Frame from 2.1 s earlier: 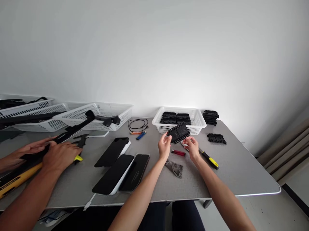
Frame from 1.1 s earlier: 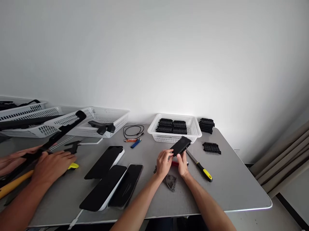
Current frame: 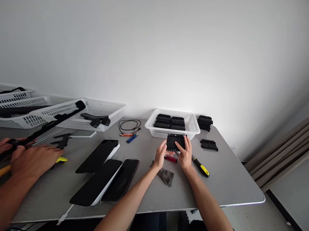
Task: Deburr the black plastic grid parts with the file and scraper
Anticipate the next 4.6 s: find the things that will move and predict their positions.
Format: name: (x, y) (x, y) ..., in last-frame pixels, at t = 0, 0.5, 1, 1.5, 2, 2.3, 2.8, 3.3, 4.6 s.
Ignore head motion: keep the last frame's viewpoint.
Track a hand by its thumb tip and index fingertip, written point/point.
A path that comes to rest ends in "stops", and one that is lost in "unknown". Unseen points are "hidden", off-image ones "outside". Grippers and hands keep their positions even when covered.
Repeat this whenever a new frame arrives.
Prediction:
black plastic grid part: (176, 143) (171, 140) (172, 140) (173, 141) (173, 141) (174, 139) (175, 141) (173, 141) (181, 152)
flat file with black and yellow handle: (195, 160) (195, 158) (199, 159) (201, 156) (201, 155) (201, 155) (202, 155) (203, 156) (195, 158)
left hand: (167, 145)/(169, 140) (167, 144)/(163, 141) (168, 146)/(165, 141) (169, 146)/(165, 140) (169, 146)/(166, 139) (168, 145)/(165, 138) (170, 146)/(167, 139) (169, 146)/(165, 142) (175, 155)/(173, 144)
right hand: (183, 152)/(175, 142) (195, 157)/(192, 150) (198, 160)/(197, 156) (201, 157)/(201, 153) (201, 158)/(202, 154) (200, 158)/(201, 154) (203, 159)/(204, 155) (204, 160)/(205, 156) (195, 157)/(200, 168)

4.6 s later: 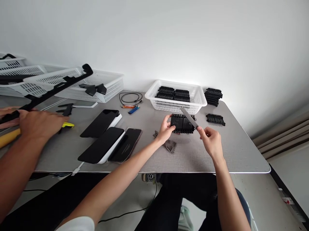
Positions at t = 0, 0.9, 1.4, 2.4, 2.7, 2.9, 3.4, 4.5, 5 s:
black plastic grid part: (183, 124) (184, 125) (186, 125) (184, 125) (184, 125) (184, 124) (185, 125) (186, 126) (179, 131)
flat file with black and yellow handle: (198, 128) (198, 128) (201, 128) (201, 126) (197, 127) (202, 125) (203, 124) (209, 124) (198, 128)
right hand: (198, 128)/(203, 139) (195, 126)/(204, 136) (199, 126)/(208, 136) (198, 125)/(207, 135) (196, 126)/(205, 135) (201, 124)/(209, 134) (202, 123)/(209, 133) (202, 123)/(208, 123) (190, 127)/(194, 129)

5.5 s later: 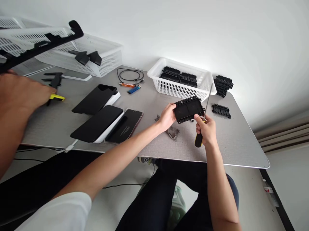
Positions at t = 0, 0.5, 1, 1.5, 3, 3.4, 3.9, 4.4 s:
black plastic grid part: (189, 110) (187, 118) (183, 115) (183, 114) (187, 118) (188, 117) (182, 110) (189, 116)
flat file with black and yellow handle: (204, 119) (203, 117) (190, 118) (191, 117) (206, 117) (206, 117) (205, 117) (209, 115)
left hand: (176, 105)/(175, 105) (188, 115)/(187, 110) (185, 113)/(181, 107) (184, 113)/(180, 106) (187, 119)/(185, 113) (186, 119)/(185, 115) (182, 109)/(174, 99) (186, 115)/(182, 105)
right hand: (195, 115)/(199, 117) (197, 115)/(197, 116) (191, 116)/(189, 126) (192, 116)/(190, 125) (194, 114)/(202, 118) (191, 116)/(201, 118) (194, 116)/(201, 116) (199, 116)/(206, 117)

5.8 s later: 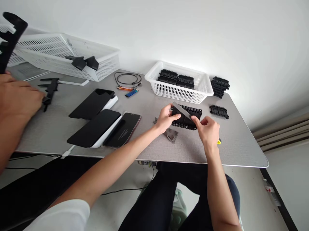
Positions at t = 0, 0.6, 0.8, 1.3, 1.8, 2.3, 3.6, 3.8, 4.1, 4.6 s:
black plastic grid part: (186, 117) (185, 117) (183, 115) (188, 121) (186, 117) (182, 112) (182, 117) (181, 117) (178, 114) (180, 115)
flat file with black and yellow handle: (196, 122) (198, 120) (208, 118) (205, 119) (207, 118) (205, 120) (185, 120) (187, 120) (198, 116) (186, 119)
left hand: (183, 116)/(179, 110) (181, 115)/(177, 108) (180, 114)/(175, 106) (185, 119)/(183, 113) (184, 116)/(180, 106) (171, 103)/(174, 106) (183, 117)/(177, 112) (182, 116)/(176, 112) (180, 113)/(173, 109) (182, 115)/(174, 110)
right hand: (192, 117)/(202, 128) (197, 116)/(206, 128) (207, 114)/(213, 127) (191, 117)/(202, 115) (199, 116)/(202, 115) (196, 112)/(197, 113) (183, 119)/(185, 132) (186, 118)/(188, 130) (196, 116)/(197, 128) (185, 119)/(188, 131)

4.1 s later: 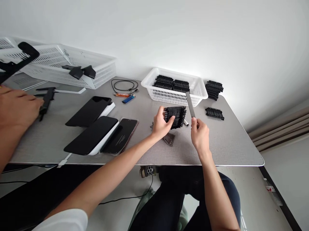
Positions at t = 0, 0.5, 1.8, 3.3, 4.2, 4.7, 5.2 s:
black plastic grid part: (175, 117) (176, 118) (177, 119) (183, 112) (178, 109) (179, 112) (180, 114)
flat file with black and yellow handle: (194, 119) (182, 122) (196, 128) (192, 125) (200, 126) (205, 127) (213, 124)
left hand: (176, 116)/(169, 113) (178, 118)/(170, 114) (177, 120)/(167, 119) (176, 115)/(178, 108) (171, 112)/(172, 106) unknown
right hand: (192, 118)/(193, 130) (181, 122)/(185, 133) (190, 117)/(189, 124) (189, 121)/(197, 132) (197, 122)/(206, 133) (201, 124)/(210, 134) (207, 123)/(214, 132)

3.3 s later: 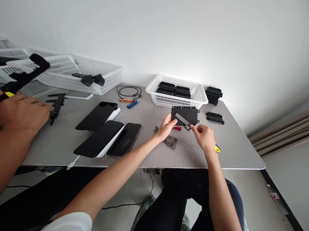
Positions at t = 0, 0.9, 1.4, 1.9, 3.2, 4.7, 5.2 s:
black plastic grid part: (185, 116) (180, 114) (181, 116) (182, 119) (183, 123) (181, 123) (184, 125)
flat file with black and yellow handle: (194, 129) (201, 129) (207, 131) (214, 128) (205, 131) (205, 132) (202, 130)
right hand: (191, 125)/(198, 136) (198, 126)/(207, 136) (202, 127)/(211, 137) (208, 127)/(216, 136) (200, 126)/(209, 138) (201, 129)/(211, 141) (193, 127)/(194, 129)

